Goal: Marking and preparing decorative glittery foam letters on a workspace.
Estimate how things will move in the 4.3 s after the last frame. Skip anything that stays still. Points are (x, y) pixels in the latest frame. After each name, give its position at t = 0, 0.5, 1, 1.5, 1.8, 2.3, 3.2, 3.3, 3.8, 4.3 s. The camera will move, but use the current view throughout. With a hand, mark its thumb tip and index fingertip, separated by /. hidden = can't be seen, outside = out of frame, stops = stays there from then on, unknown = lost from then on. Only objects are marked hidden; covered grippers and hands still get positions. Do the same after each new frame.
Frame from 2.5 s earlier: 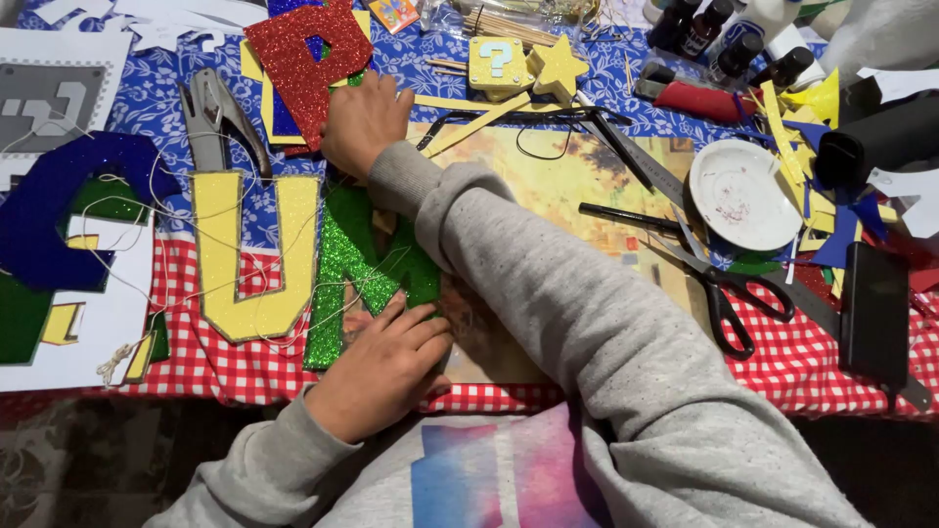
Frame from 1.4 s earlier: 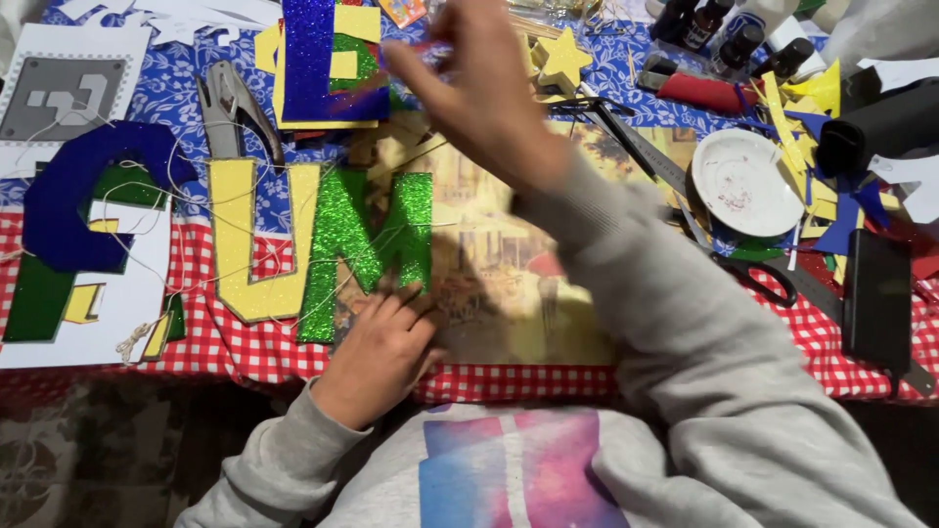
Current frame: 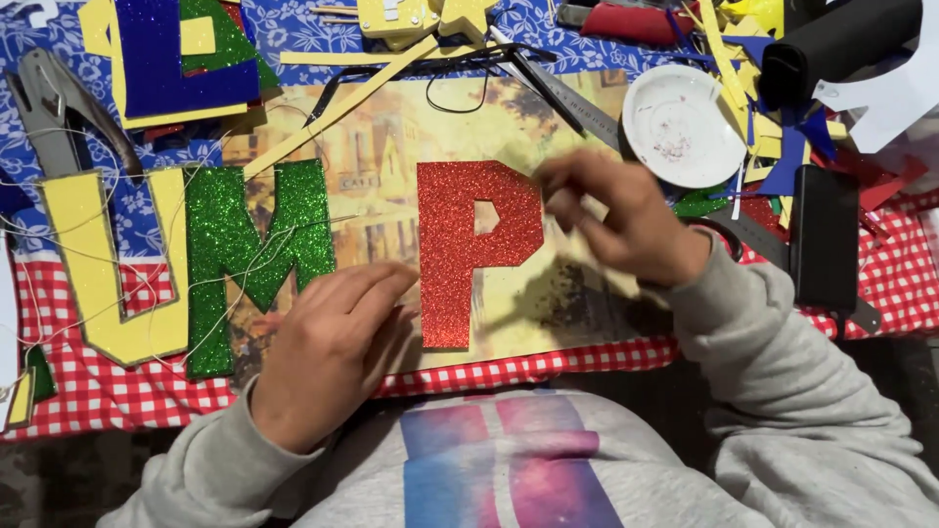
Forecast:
red glitter foam letter P: (467, 235) (467, 235) (467, 235) (462, 271) (445, 250) (448, 234) (461, 231) (463, 232) (469, 241) (464, 240)
black marker pen: hidden (513, 229) (612, 407) (520, 265) (478, 229) (502, 222) (484, 314) (491, 309) (487, 328) (482, 327)
black marker cap: hidden (512, 306) (524, 442) (533, 403) (520, 371) (519, 392) (502, 400) (501, 406) (509, 401) (509, 405)
left hand: (410, 320)/(411, 274) (494, 332)/(475, 286) (532, 470)/(524, 437) (521, 423)/(520, 385) (541, 411)/(494, 354) (499, 398)/(486, 373) (499, 412)/(494, 394) (502, 412)/(494, 396) (505, 404)/(502, 388) (507, 404)/(501, 395)
right hand: (555, 198)/(546, 178) (523, 232)/(501, 223) (566, 432)/(558, 417) (493, 282)/(482, 250) (456, 269)/(443, 215) (477, 246)/(471, 208) (458, 325)/(460, 312) (460, 324)/(459, 310) (459, 336)/(466, 325) (456, 337)/(465, 327)

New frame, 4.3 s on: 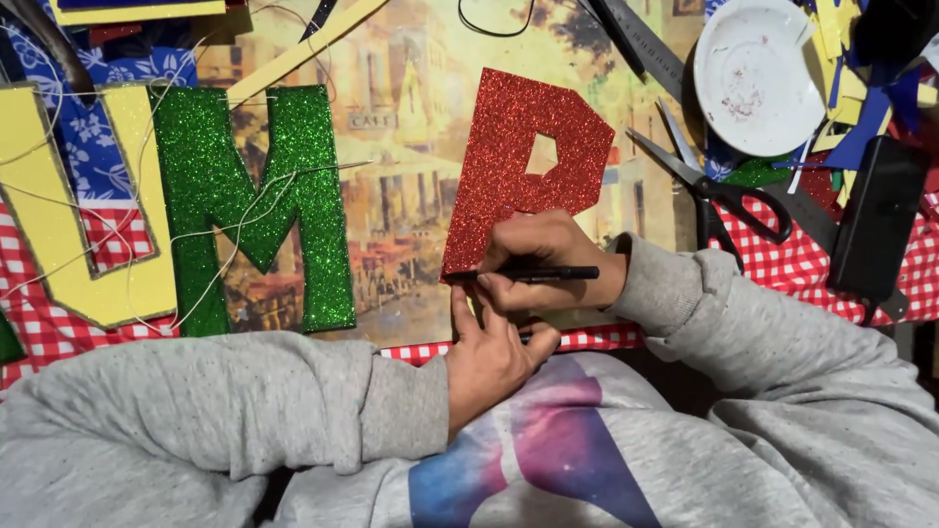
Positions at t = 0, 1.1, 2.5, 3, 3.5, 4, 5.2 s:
red glitter foam letter P: (514, 167) (514, 168) (518, 164) (518, 163) (515, 165) (503, 176) (503, 209)
black marker pen: (522, 274) (524, 266) (536, 243) (534, 240) (528, 247) (600, 175) (525, 277)
black marker cap: (525, 337) (525, 341) (528, 345) (527, 346) (525, 346) (523, 348) (550, 349)
right hand: (490, 281)/(499, 269) (491, 280)/(497, 270) (502, 253)/(507, 245) (504, 242)/(514, 236) (500, 247)/(504, 239) (550, 168)/(555, 167) (505, 275)/(504, 265)

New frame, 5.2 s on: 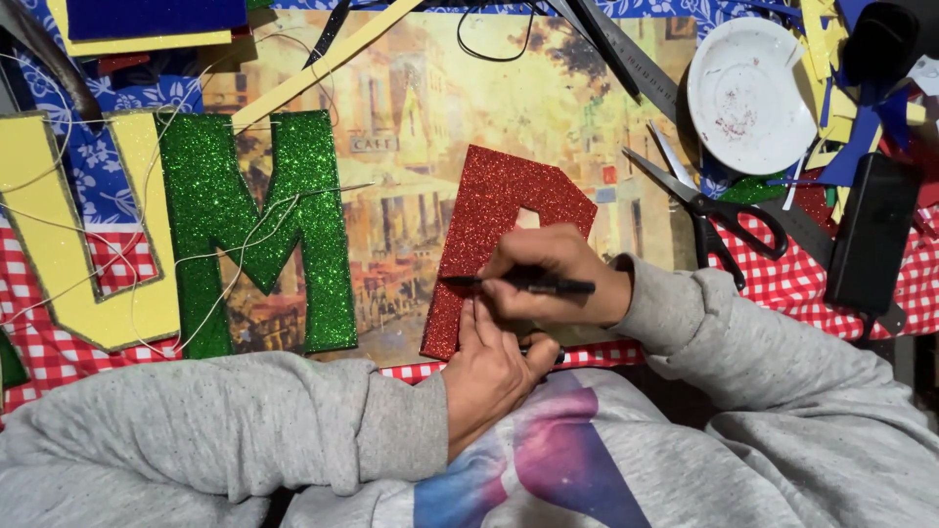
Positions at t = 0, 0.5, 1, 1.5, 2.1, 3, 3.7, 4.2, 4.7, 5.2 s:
red glitter foam letter P: (496, 220) (492, 220) (484, 238) (487, 241) (482, 240) (487, 240) stops
black marker pen: (519, 285) (525, 269) (533, 231) (534, 222) (533, 232) (534, 212) (541, 179) (543, 168) stops
left hand: (520, 360)/(514, 341) (527, 346)/(512, 338) (528, 343)/(515, 333) (527, 340)/(513, 332) stops
right hand: (499, 283)/(499, 273) (495, 275)/(499, 267) (506, 243)/(509, 240) (509, 234)/(512, 228) (504, 235)/(509, 227) (509, 210)/(510, 207) (514, 178)/(516, 179) (514, 166)/(517, 168) stops

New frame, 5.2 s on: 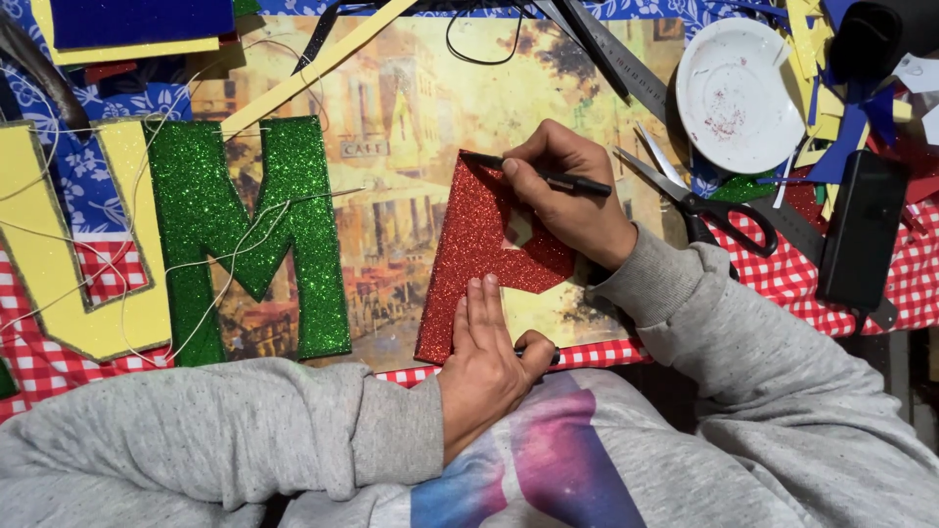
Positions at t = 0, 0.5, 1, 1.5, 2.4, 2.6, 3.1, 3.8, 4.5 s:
red glitter foam letter P: (487, 243) (488, 243) (487, 245) (483, 245) (495, 220) (496, 213) (492, 213) (502, 201) (499, 187)
black marker pen: (538, 175) (533, 187) (531, 203) (527, 224) (550, 204) (547, 207) (540, 210) (554, 194) (522, 251)
black marker cap: (543, 355) (543, 355) (543, 356) (544, 356) (546, 337) (547, 330) (545, 332) (541, 352) (534, 350)
left hand: (521, 341)/(512, 331) (521, 341)/(510, 330) (522, 343)/(511, 332) (522, 340)/(512, 330) (542, 364)/(512, 326) (545, 373)/(510, 322) (543, 374)/(508, 324) (510, 358)/(500, 338) (506, 342)/(497, 335)
right hand: (509, 169)/(515, 169) (503, 184)/(507, 187) (503, 201)/(509, 205) (504, 222)/(512, 216) (518, 203)/(524, 205) (517, 203)/(528, 206) (509, 217)/(517, 215) (527, 194)/(535, 195) (496, 252)/(502, 242)

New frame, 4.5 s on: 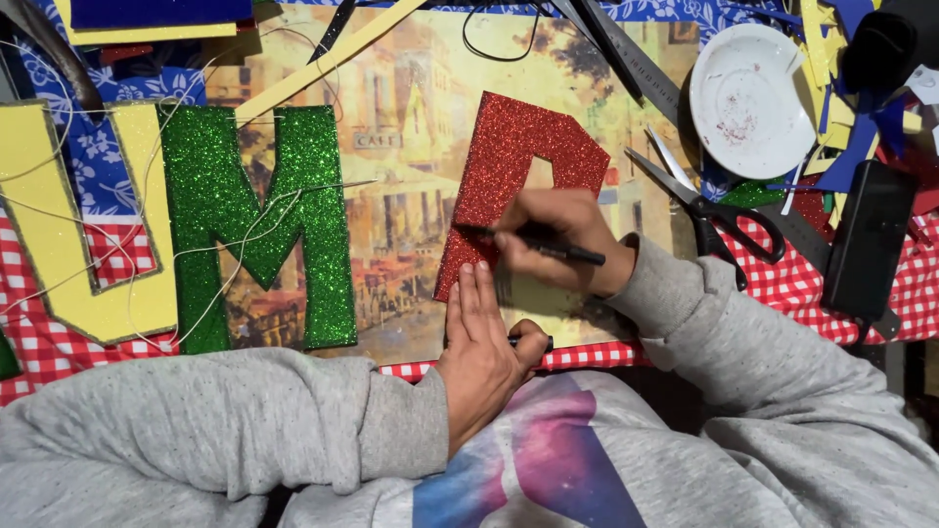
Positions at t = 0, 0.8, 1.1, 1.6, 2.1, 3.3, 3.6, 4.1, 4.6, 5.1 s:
red glitter foam letter P: (511, 179) (511, 178) (509, 180) (506, 179) (496, 192) (498, 238) (494, 234) (489, 232) stops
black marker pen: (533, 243) (527, 257) (520, 268) (550, 238) (551, 146) (550, 235) (525, 265) (521, 257) stops
black marker cap: (540, 343) (517, 341) (515, 341) (517, 338) (573, 370) (560, 341) stops
left hand: (512, 335)/(504, 327) (510, 337)/(507, 324) (514, 346)/(507, 333) (514, 346)/(507, 333) (553, 370)/(532, 341) (559, 374)/(531, 324) (542, 360)/(530, 334) (546, 369)/(525, 331) stops
right hand: (507, 243)/(513, 234) (499, 264)/(503, 253) (494, 273)/(502, 261) (509, 248)/(513, 243) (502, 203)/(536, 121) (526, 240)/(520, 221) (505, 276)/(496, 258) (501, 270)/(490, 252) stops

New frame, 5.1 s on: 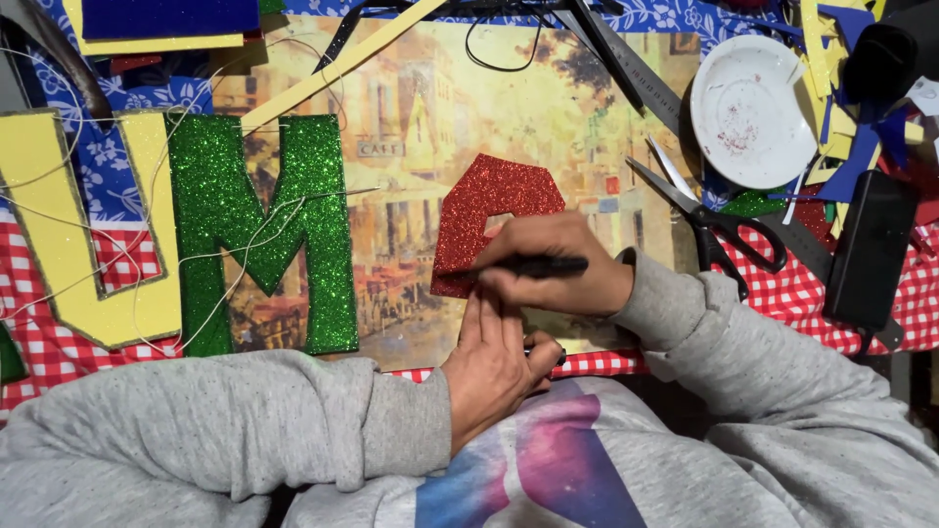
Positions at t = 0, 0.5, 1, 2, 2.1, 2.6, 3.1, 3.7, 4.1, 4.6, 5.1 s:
red glitter foam letter P: (483, 241) (478, 236) (475, 236) (488, 251) (488, 254) (488, 254) (487, 253) (475, 235) (476, 232) (512, 237) (509, 243)
black marker pen: (516, 267) (513, 260) (518, 249) (524, 219) (524, 221) (521, 220) (523, 220) (519, 255) (516, 243) (596, 156) (537, 194)
black marker cap: (555, 355) (554, 358) (554, 355) (555, 357) (555, 356) (555, 357) (554, 356) (553, 355) (554, 355) (549, 334) (544, 325)
left hand: (546, 382)/(525, 342) (551, 383)/(523, 338) (550, 381)/(522, 337) (552, 380)/(522, 338) (552, 382)/(522, 339) (552, 380)/(523, 340) (550, 383)/(523, 339) (550, 381)/(524, 335) (550, 381)/(522, 339) (554, 383)/(518, 328) (559, 382)/(508, 318)
right hand: (494, 285)/(484, 267) (497, 259)/(487, 242) (494, 255)/(488, 237) (502, 226)/(493, 210) (500, 226)/(491, 210) (497, 224)/(488, 210) (498, 228)/(490, 213) (495, 261)/(490, 245) (491, 260)/(484, 243) (574, 160)/(569, 133) (536, 257)/(515, 187)

